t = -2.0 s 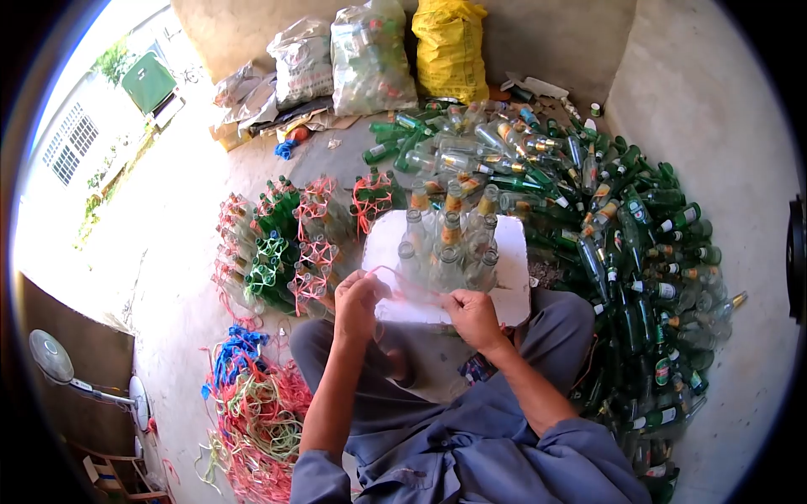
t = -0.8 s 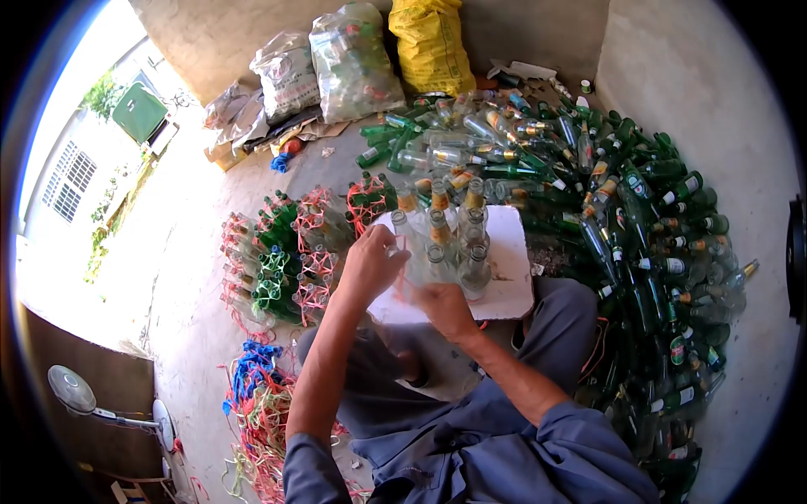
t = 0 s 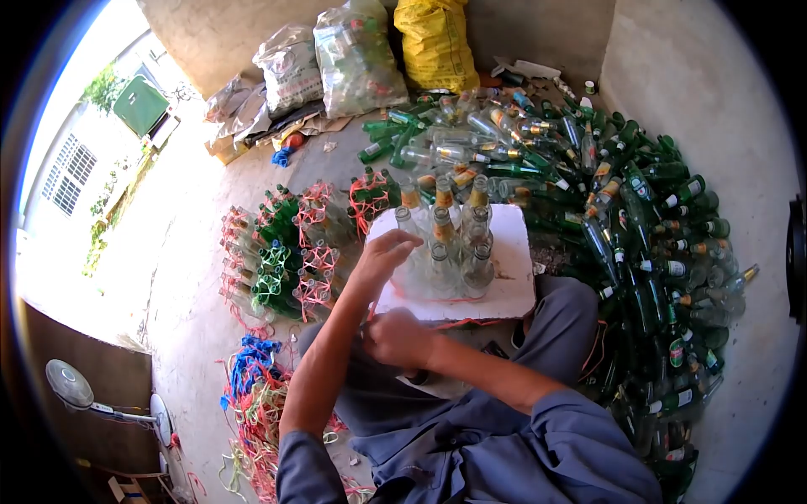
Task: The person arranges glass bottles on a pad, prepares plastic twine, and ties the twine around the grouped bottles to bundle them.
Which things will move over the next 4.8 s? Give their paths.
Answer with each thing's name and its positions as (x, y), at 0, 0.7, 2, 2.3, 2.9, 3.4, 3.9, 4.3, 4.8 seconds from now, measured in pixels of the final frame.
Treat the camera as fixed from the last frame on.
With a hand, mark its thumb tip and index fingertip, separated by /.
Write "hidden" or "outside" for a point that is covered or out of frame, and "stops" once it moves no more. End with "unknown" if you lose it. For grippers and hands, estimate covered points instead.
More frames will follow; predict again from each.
red plastic twine: (373, 309) (405, 305) (393, 305) (386, 308) (420, 292) (457, 276) (436, 300) (451, 249) (491, 186)
left hand: (412, 247)/(416, 244) (409, 244)/(418, 241) (405, 268)/(406, 242) (406, 269)/(405, 240) (408, 312)/(388, 283) (421, 371)/(426, 369) (320, 337)/(320, 330) (369, 230)/(369, 227) (449, 158)/(447, 157)
right hand: (367, 340)/(377, 340) (414, 347)/(424, 351) (391, 334)/(402, 346) (377, 343)/(390, 348) (442, 321)/(437, 338) (500, 283)/(487, 289) (532, 276)/(504, 267) (555, 264)/(525, 247) (546, 248)/(522, 227)

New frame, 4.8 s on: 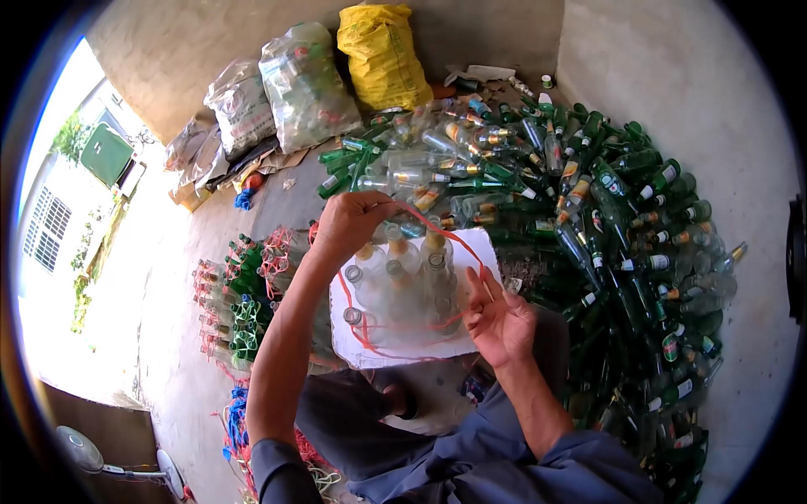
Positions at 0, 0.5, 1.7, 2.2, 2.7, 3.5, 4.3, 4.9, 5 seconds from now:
red plastic twine: (441, 232) (446, 219) (360, 335) (362, 334) (401, 326) (401, 327) (399, 327) (393, 326) (390, 327)
left hand: (390, 209)/(390, 206) (403, 197)/(398, 199) (361, 373)/(363, 377) (342, 350)/(335, 340) (360, 287)/(348, 264) (363, 291)/(349, 261) (361, 291)/(349, 265) stops
right hand: (511, 291)/(483, 268) (499, 289)/(480, 255) (432, 344)/(412, 347) (368, 348)/(358, 355) (371, 351)/(360, 359) (412, 348)/(413, 327) (395, 371)/(393, 350) (377, 392)/(375, 389) (381, 395)/(382, 397)

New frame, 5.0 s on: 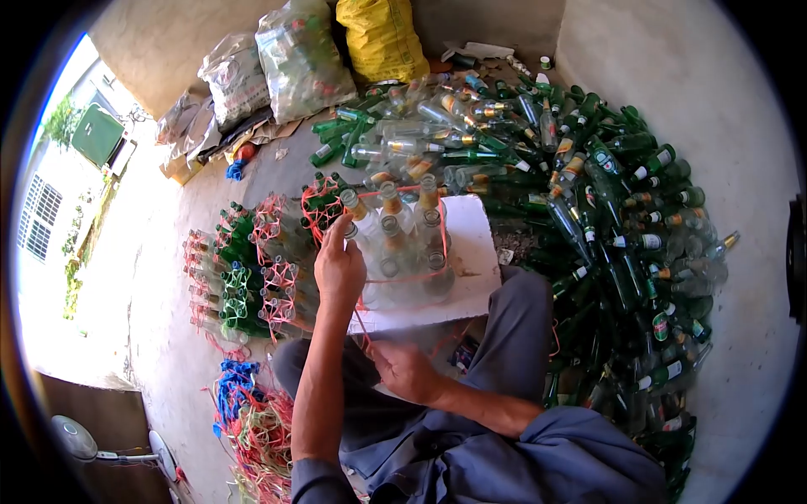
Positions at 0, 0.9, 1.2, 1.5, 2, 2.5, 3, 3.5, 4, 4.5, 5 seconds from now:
red plastic twine: (385, 281) (382, 278) (382, 282) (379, 281) (376, 283) (372, 284) (377, 282) (373, 286) (369, 285) stops
left hand: (350, 245)/(348, 218) (357, 242)/(347, 220) (346, 264)/(339, 243) (341, 273)/(348, 271) (338, 273)/(355, 271) (338, 272)/(353, 267) (338, 273)/(345, 261) (342, 274)/(350, 268) (342, 277)/(343, 271) (341, 279)/(339, 268) (348, 274)/(350, 266)
right hand: (374, 352)/(375, 355) (394, 339)/(399, 343) (396, 340)/(399, 341) (392, 344)/(397, 347) (387, 350)/(391, 351) (375, 358)/(379, 359) (371, 358)/(373, 359) (371, 332)/(377, 329) (332, 242)/(352, 239) (336, 236)/(351, 244) (337, 221)/(353, 215)

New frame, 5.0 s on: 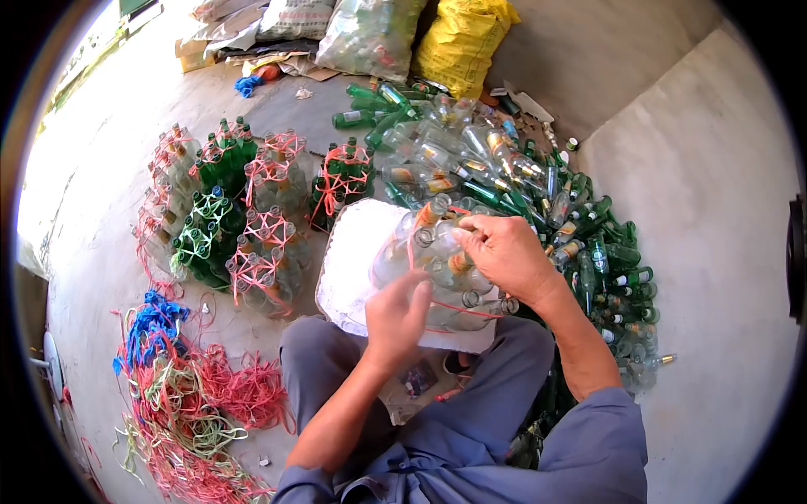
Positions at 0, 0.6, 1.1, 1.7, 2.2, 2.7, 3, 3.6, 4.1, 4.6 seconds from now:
right hand: (461, 233)/(470, 232) (491, 266)/(509, 265) (500, 276)/(516, 272) (502, 266)/(523, 255) (472, 265)/(483, 263) (475, 267)/(488, 248) (508, 264)/(527, 219) outside outside outside

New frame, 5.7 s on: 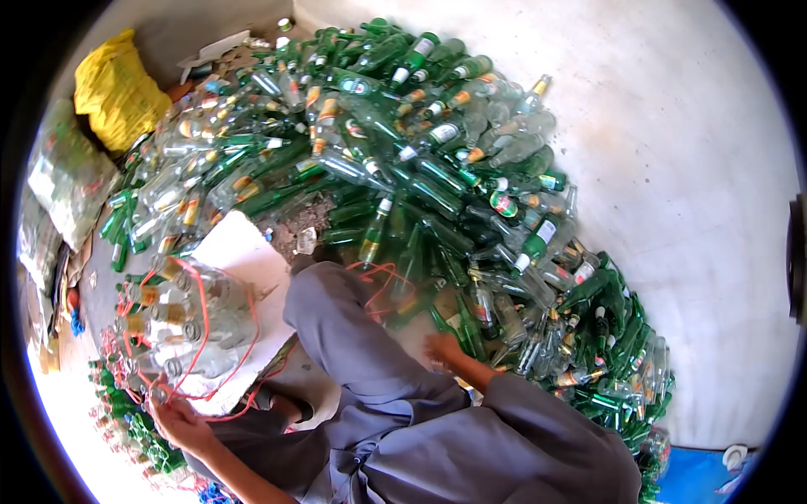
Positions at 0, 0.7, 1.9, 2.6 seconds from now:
right hand: (424, 341)/(428, 344) (548, 275)/(539, 278) (552, 258)/(552, 260) (576, 260)/(576, 264)

